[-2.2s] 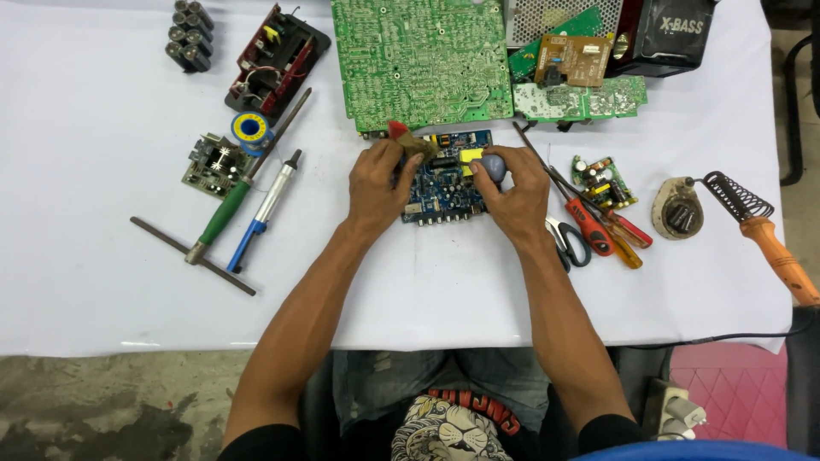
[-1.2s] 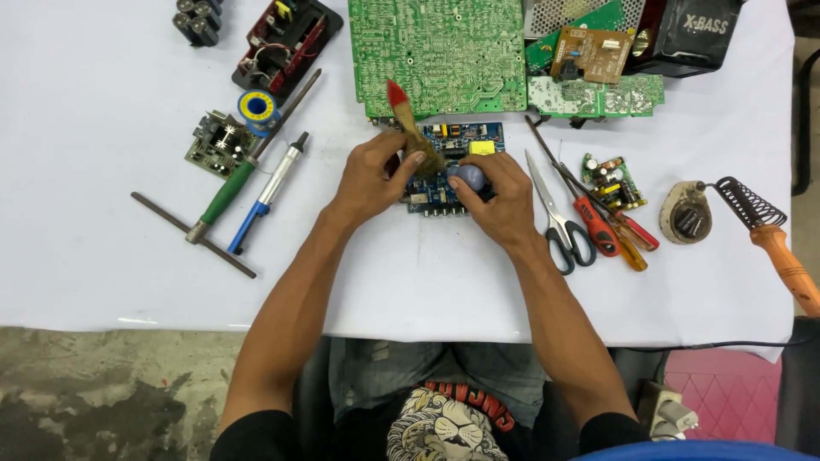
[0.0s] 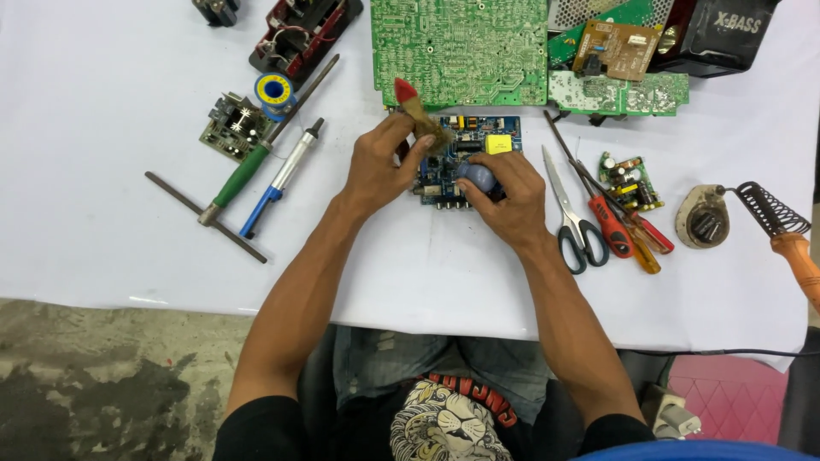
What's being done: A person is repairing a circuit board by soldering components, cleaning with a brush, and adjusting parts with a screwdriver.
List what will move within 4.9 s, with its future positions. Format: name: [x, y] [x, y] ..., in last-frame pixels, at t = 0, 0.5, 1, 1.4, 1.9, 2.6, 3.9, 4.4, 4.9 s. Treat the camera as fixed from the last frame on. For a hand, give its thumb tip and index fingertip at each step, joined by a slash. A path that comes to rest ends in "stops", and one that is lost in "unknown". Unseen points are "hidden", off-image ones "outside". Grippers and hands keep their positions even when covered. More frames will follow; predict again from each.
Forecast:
wooden paintbrush with red tip: [419, 115] [438, 131] [420, 122] [424, 122] [428, 124] [429, 120] [443, 128] [453, 146] [462, 152]
stubby blue-handled screwdriver: [475, 177] [481, 183] [476, 170] [469, 174] [472, 177] [502, 159] [510, 152] [507, 157] [517, 160]
left hand: [432, 137]/[423, 135] [441, 156]/[431, 149] [438, 140]/[430, 139] [434, 142]/[422, 142] [435, 141]/[423, 137] [437, 143]/[428, 136] [447, 143]/[435, 140] [458, 158]/[453, 147] [459, 163]/[456, 154]
right hand: [462, 176]/[472, 161] [466, 182]/[474, 168] [465, 174]/[476, 155] [453, 178]/[463, 159] [456, 177]/[467, 162] [494, 154]/[502, 142] [497, 148]/[504, 137] [493, 154]/[502, 146] [502, 154]/[509, 150]

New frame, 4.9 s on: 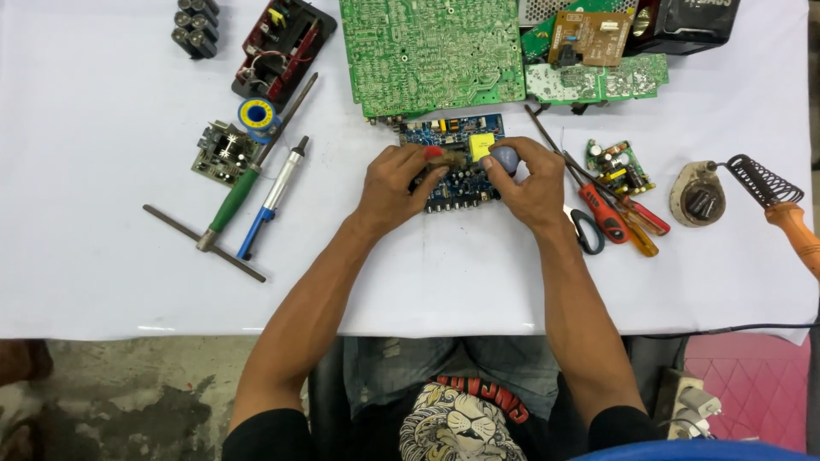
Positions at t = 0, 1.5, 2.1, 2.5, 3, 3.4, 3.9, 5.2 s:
wooden paintbrush with red tip: [446, 156] [452, 171] [451, 170] [446, 165] [440, 156] [440, 156] [447, 160] [463, 182]
stubby blue-handled screwdriver: [501, 159] [507, 164] [510, 165] [504, 165] [518, 154] [515, 155] [521, 153] [514, 162]
left hand: [444, 168]/[440, 159] [453, 188]/[443, 180] [450, 186]/[441, 177] [447, 185]/[438, 177] [445, 177]/[432, 172] [448, 174]/[434, 169] [450, 172]/[442, 164] [463, 191]/[464, 177]
right hand: [485, 154]/[493, 150] [491, 161]/[496, 160] [493, 160]/[500, 158] [484, 164]/[493, 162] [502, 149]/[508, 149] [498, 149]/[506, 146] [506, 146]/[511, 145] [497, 156]/[504, 153]

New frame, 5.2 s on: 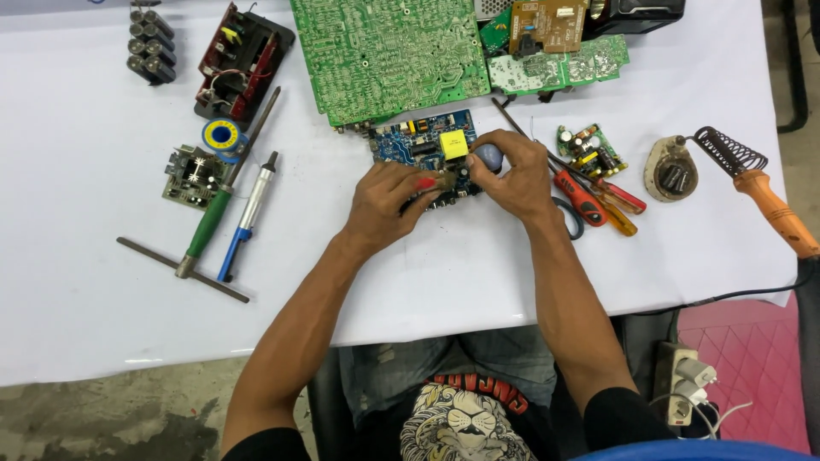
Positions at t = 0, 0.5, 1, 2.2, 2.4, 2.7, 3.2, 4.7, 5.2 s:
wooden paintbrush with red tip: [436, 183] [455, 211] [431, 173] [400, 143] [396, 141] [393, 135] [395, 134] [391, 130] [389, 129]
stubby blue-handled screwdriver: [486, 158] [487, 156] [506, 148] [466, 149] [466, 150] [455, 157] [450, 158] [461, 147] [462, 147]
left hand: [437, 191]/[436, 178] [451, 199]/[457, 187] [425, 176]/[425, 159] [408, 157]/[396, 151] [404, 155]/[390, 149] [405, 155]/[392, 147] [405, 155]/[392, 145] stops
right hand: [467, 154]/[475, 150] [469, 152]/[475, 149] [492, 141]/[495, 145] [453, 150]/[458, 132] [453, 152]/[458, 139] [442, 161]/[447, 146] [437, 164]/[441, 145] [450, 151]/[447, 142] [458, 145]/[449, 141]

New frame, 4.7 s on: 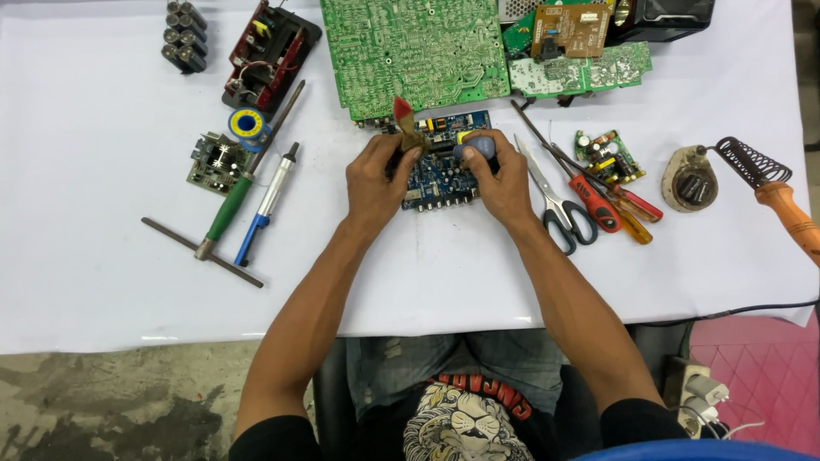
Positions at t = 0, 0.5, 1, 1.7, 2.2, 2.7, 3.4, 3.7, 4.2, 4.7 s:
wooden paintbrush with red tip: [409, 128] [407, 127] [399, 124] [385, 119] [381, 99] [391, 104] [387, 109] stops
stubby blue-handled screwdriver: [477, 147] [478, 147] [468, 159] [470, 161] [467, 159] [471, 166] [468, 165] [467, 165] [469, 162] [459, 167]
left hand: [418, 149]/[407, 139] [417, 149]/[406, 139] [415, 147]/[404, 137] [408, 137]/[403, 135] [404, 120]/[399, 111] [418, 132]/[403, 143] [412, 130]/[399, 151] stops
right hand: [465, 150]/[463, 141] [474, 145]/[465, 141] [456, 164]/[462, 148] [457, 161]/[455, 152] [453, 160]/[454, 150] [457, 166]/[454, 155] [454, 164]/[455, 157] [452, 168]/[451, 160] [456, 163]/[452, 155] [444, 168]/[440, 159]

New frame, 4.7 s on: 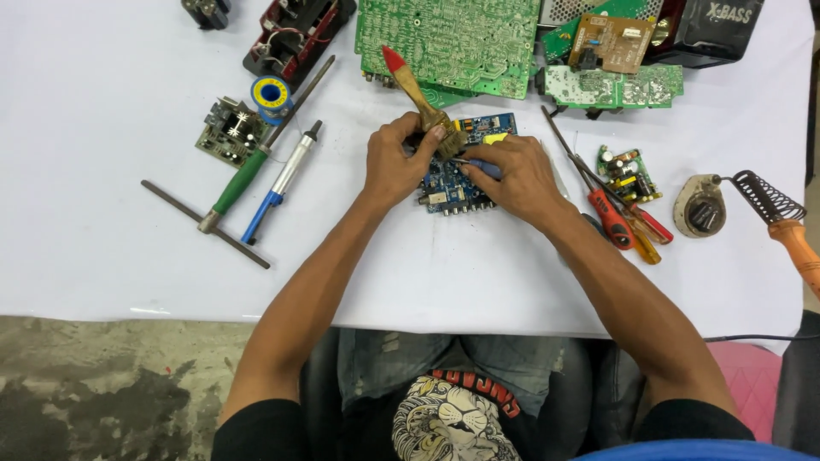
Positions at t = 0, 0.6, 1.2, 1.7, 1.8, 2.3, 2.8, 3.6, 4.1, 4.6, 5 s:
wooden paintbrush with red tip: [420, 101] [417, 100] [444, 125] [444, 129] [444, 131] [446, 134] [459, 140] [427, 135] [450, 137] [445, 148] [380, 200]
stubby blue-handled screwdriver: [483, 168] [505, 155] [507, 131] [504, 136] [506, 136] [504, 140] [506, 139] [521, 143] [509, 150] [514, 154] [516, 144]
left hand: [442, 126]/[429, 144] [443, 126]/[429, 138] [451, 144]/[441, 134] [448, 142]/[441, 130] [450, 142]/[444, 129] [454, 150]/[444, 142] [452, 148]/[459, 128] [440, 152]/[437, 141] [452, 156]/[440, 151] [447, 158]/[444, 151] [392, 181]/[398, 171]
right hand: [467, 167]/[464, 157] [487, 159]/[482, 150] [492, 131]/[493, 123] [487, 135]/[497, 125] [493, 134]/[502, 124] [492, 138]/[499, 131] [491, 136]/[500, 127] [511, 137]/[509, 133] [494, 145]/[498, 145] [502, 147]/[502, 144] [507, 137]/[510, 130]

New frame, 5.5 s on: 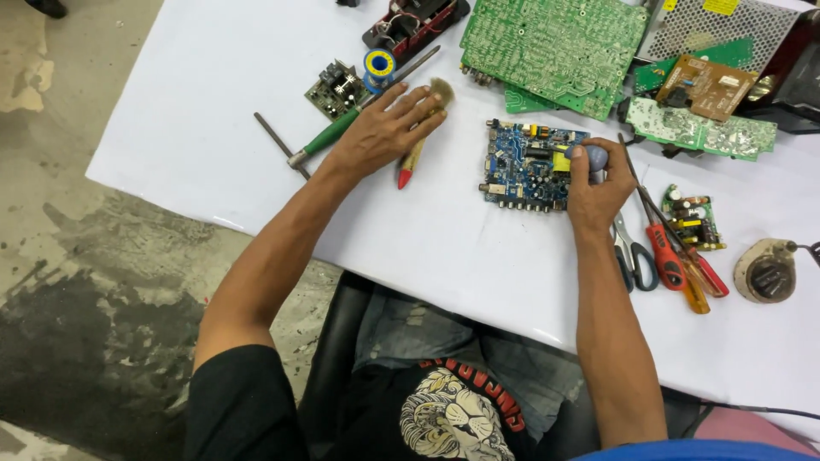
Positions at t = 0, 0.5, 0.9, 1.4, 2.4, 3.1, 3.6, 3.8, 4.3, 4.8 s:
stubby blue-handled screwdriver: [589, 156] [588, 152] [588, 153] [603, 151] [576, 166] [608, 159] [619, 159] [622, 161] [626, 169] [597, 164]
T-handle wrench with green grip: [332, 132] [332, 132] [338, 124] [344, 115] [536, 141] [579, 117] [599, 112] [602, 115] [612, 130] [510, 138]
blue solder spool with yellow label: [379, 68] [379, 68] [379, 68] [379, 68] [379, 68] [438, 134] [373, 97] [365, 115] stops
left hand: [408, 128]/[444, 111] [372, 131]/[348, 111] [333, 136]/[322, 127] [327, 134]/[318, 120] [424, 124]/[424, 90] [441, 155]/[443, 122] [390, 113]/[359, 101] [373, 120]/[346, 118] [499, 160]/[481, 101] [538, 149]/[551, 135]
right hand: [581, 149]/[584, 144] [576, 145]/[583, 141] [578, 144]/[584, 139] [599, 146]/[600, 139] [553, 166]/[574, 144] [589, 156]/[613, 133] [603, 155]/[626, 131] [603, 157]/[626, 132] [608, 169]/[634, 143] [571, 170]/[601, 133]

